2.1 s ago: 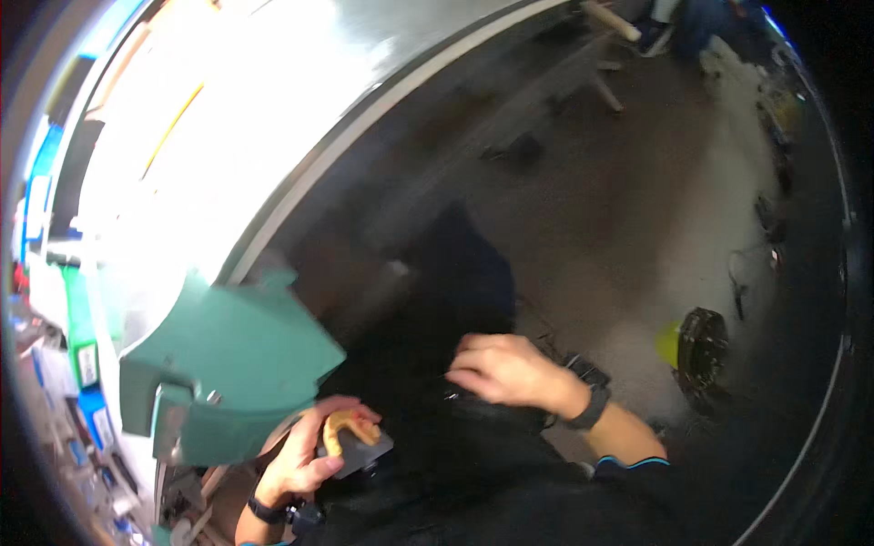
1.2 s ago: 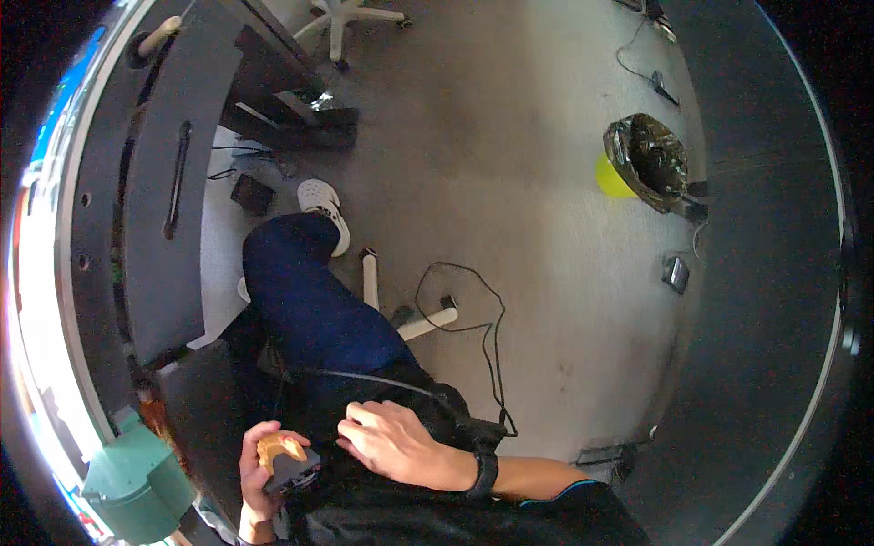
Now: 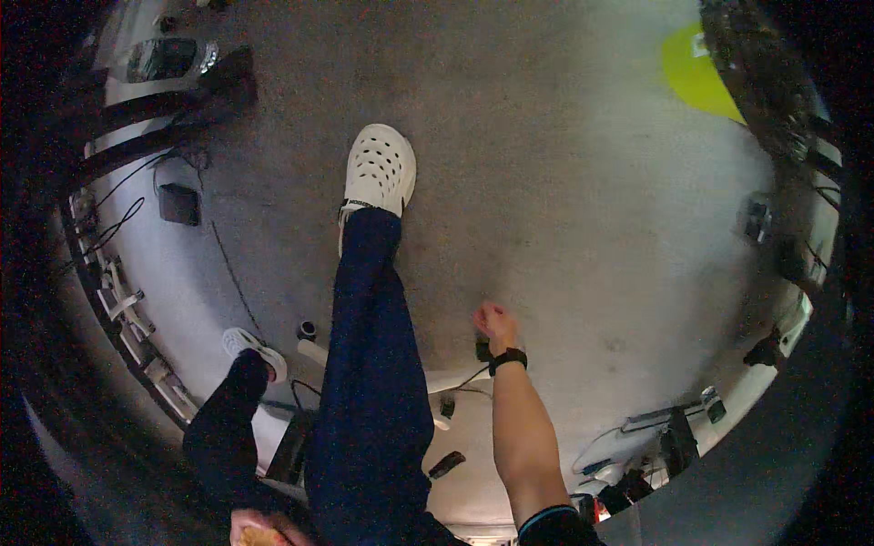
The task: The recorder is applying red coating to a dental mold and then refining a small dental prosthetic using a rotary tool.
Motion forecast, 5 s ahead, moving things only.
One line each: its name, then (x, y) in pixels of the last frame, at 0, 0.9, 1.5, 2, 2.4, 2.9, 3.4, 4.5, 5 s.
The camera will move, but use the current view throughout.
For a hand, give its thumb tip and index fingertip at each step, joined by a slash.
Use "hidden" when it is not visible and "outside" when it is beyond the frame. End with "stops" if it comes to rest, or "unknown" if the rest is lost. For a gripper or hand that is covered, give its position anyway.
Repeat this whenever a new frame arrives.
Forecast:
tan dental model on gray base: (262, 538) hidden hidden hidden outside hidden hidden hidden hidden
left hand: (260, 539)/(295, 486) outside unknown
right hand: (484, 302)/(483, 307) (499, 234)/(501, 236) unknown

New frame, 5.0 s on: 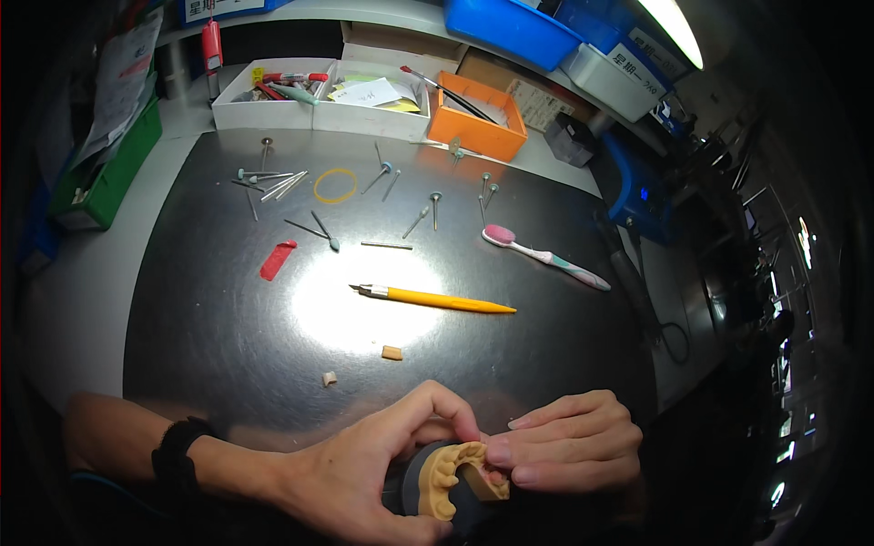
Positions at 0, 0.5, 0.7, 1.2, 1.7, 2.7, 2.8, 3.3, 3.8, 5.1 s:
tan dental model on gray base: (453, 483) (463, 475) (460, 477) (473, 499) (471, 498) (462, 429) (462, 428) (462, 432) (460, 427) (448, 424)
small white dental crown: (329, 378) (329, 378) (329, 378) (329, 378) (377, 386) (486, 395) (485, 395) (485, 400) hidden (468, 402)
left hand: (437, 534)/(467, 436) (452, 529)/(476, 433) (459, 527)/(480, 432) (473, 536)/(507, 471) (457, 535)/(503, 467) (490, 483)/(470, 373) (481, 488)/(476, 372) (471, 491)/(472, 393) (468, 488)/(470, 391) (458, 464)/(462, 387)
right hand: (523, 481)/(503, 467) (502, 473)/(508, 443) (490, 463)/(496, 441) (438, 377)/(432, 349) (344, 376)/(354, 366) (484, 404)/(481, 383) (485, 400)/(482, 383) (488, 406)/(485, 390) (482, 402)/(481, 386) (471, 412)/(475, 389)

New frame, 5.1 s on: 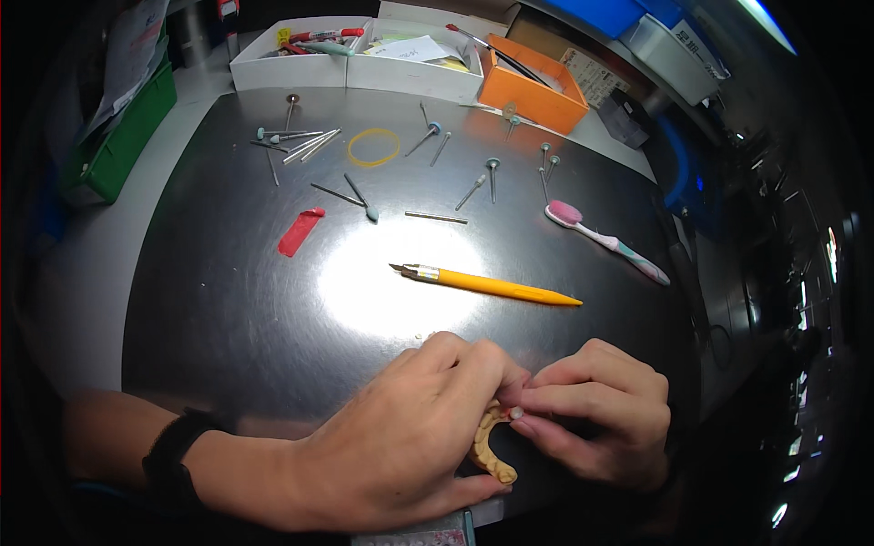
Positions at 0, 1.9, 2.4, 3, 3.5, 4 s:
tan dental model on gray base: (492, 440) (511, 452) (499, 450) stops
small white dental crown: (516, 412) hidden (526, 396) (509, 356) (504, 363) (507, 375)
left hand: (494, 477)/(510, 395) (493, 429)/(504, 412) (509, 406)/(516, 385) (491, 374)/(506, 346) (497, 390)/(505, 347) (496, 403)/(505, 365)
right hand: (515, 420)/(525, 396) (512, 429)/(538, 412) (513, 430)/(535, 413) (571, 367)/(588, 350) (544, 79)/(556, 88) (537, 79)/(539, 85)

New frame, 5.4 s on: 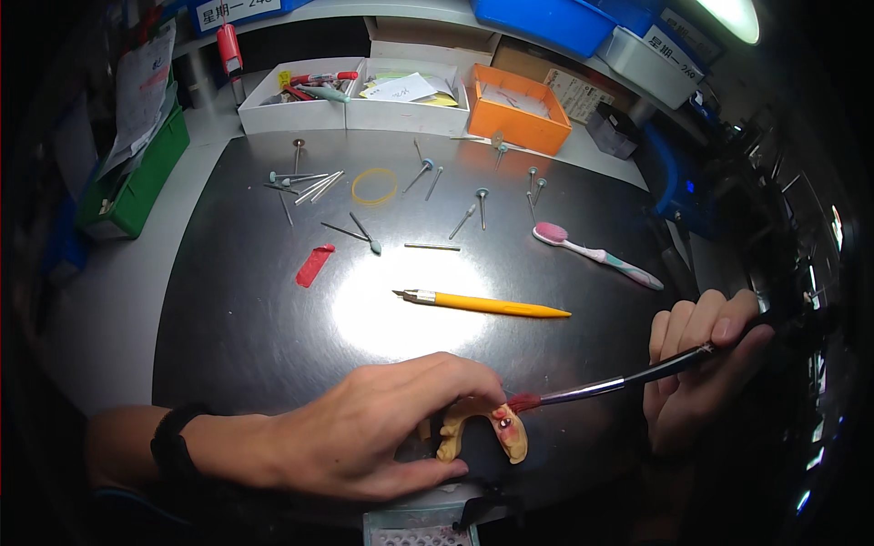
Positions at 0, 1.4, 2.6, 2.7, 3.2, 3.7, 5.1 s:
tan dental model on gray base: (479, 431) (488, 441) (506, 465) (507, 463) (504, 471) (505, 471) (477, 434)
black brush with red tip: (639, 377) (654, 414) (684, 436) (685, 423) (706, 432) (697, 420) (691, 363)
left hand: (457, 476)/(494, 402) (471, 486)/(511, 409) (489, 494)/(542, 426) (488, 493)/(542, 426) (484, 500)/(541, 436) (484, 507)/(538, 436) (469, 483)/(509, 397)
right hand: (775, 337)/(714, 336) (751, 419)/(697, 388) (786, 415)/(731, 406) (784, 405)/(728, 392) (791, 390)/(730, 398) (786, 382)/(711, 382) (748, 292)/(686, 317)

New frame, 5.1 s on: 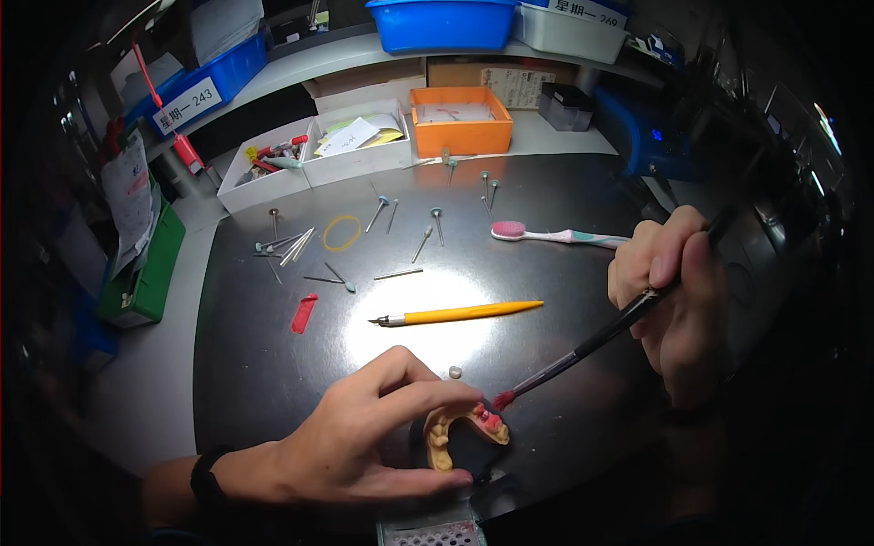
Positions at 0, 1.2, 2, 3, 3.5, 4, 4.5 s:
tan dental model on gray base: (462, 433) (482, 399) (479, 398) (491, 445) (483, 429) (462, 444) (462, 444)
small white dental crown: (455, 371) (455, 371) (455, 371) (455, 371) (453, 371) (451, 370) (472, 380)
black brush with red tip: (610, 330) (444, 93) (421, 110) stops
tiny metal abutment: hidden hidden hidden (502, 423) (489, 404) (470, 413) hidden
left hand: (465, 480)/(483, 394) (489, 441)/(469, 356) (427, 440)/(422, 421) (319, 301)/(325, 288) (444, 383)/(441, 367) (432, 372)/(454, 360) (444, 389)/(470, 375)
right hand: (702, 227)/(642, 276) (480, 100)/(476, 93) (531, 142)/(508, 133) (528, 438)/(519, 407) (510, 421)/(510, 385) (468, 386)/(455, 346) (478, 394)/(462, 365)

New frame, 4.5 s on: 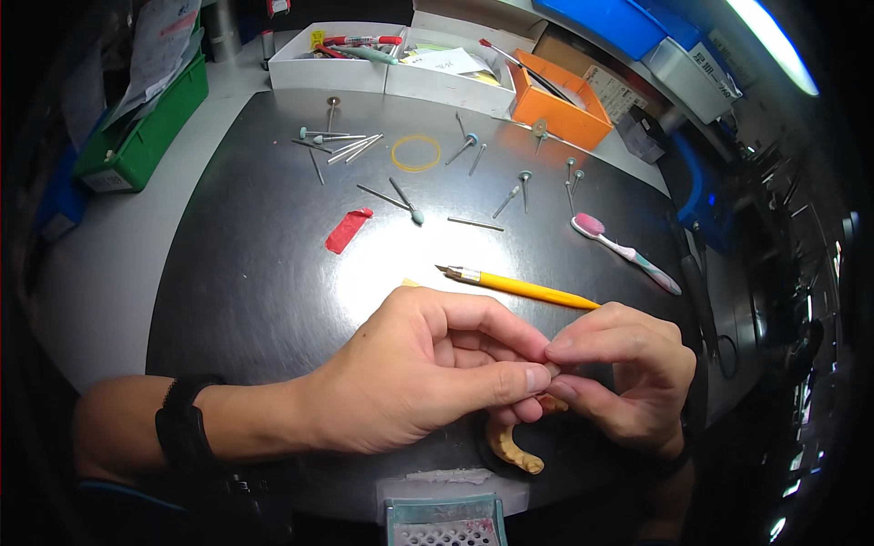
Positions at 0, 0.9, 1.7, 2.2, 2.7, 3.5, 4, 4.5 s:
small white dental crown: (550, 370) (551, 390) (539, 387) (529, 377) (540, 380) (542, 373) hidden hidden
rotary tool handpiece: (695, 287) (695, 287) (695, 287) (700, 290) (692, 281) (673, 367) (670, 387) (688, 251)
left hand: (535, 376)/(548, 364) (534, 395)/(544, 378) (524, 386)/(542, 365) (515, 389)/(540, 366) (524, 374)/(546, 362) (525, 364)/(551, 360) (517, 376)/(530, 352) (684, 177)/(677, 272)
right hand: (543, 386)/(551, 351) (539, 405)/(549, 377) (538, 397)/(541, 368) (704, 267)/(705, 256) (691, 297)/(700, 295) (697, 440)/(667, 293) (688, 426)/(657, 342) (716, 272)/(620, 235)

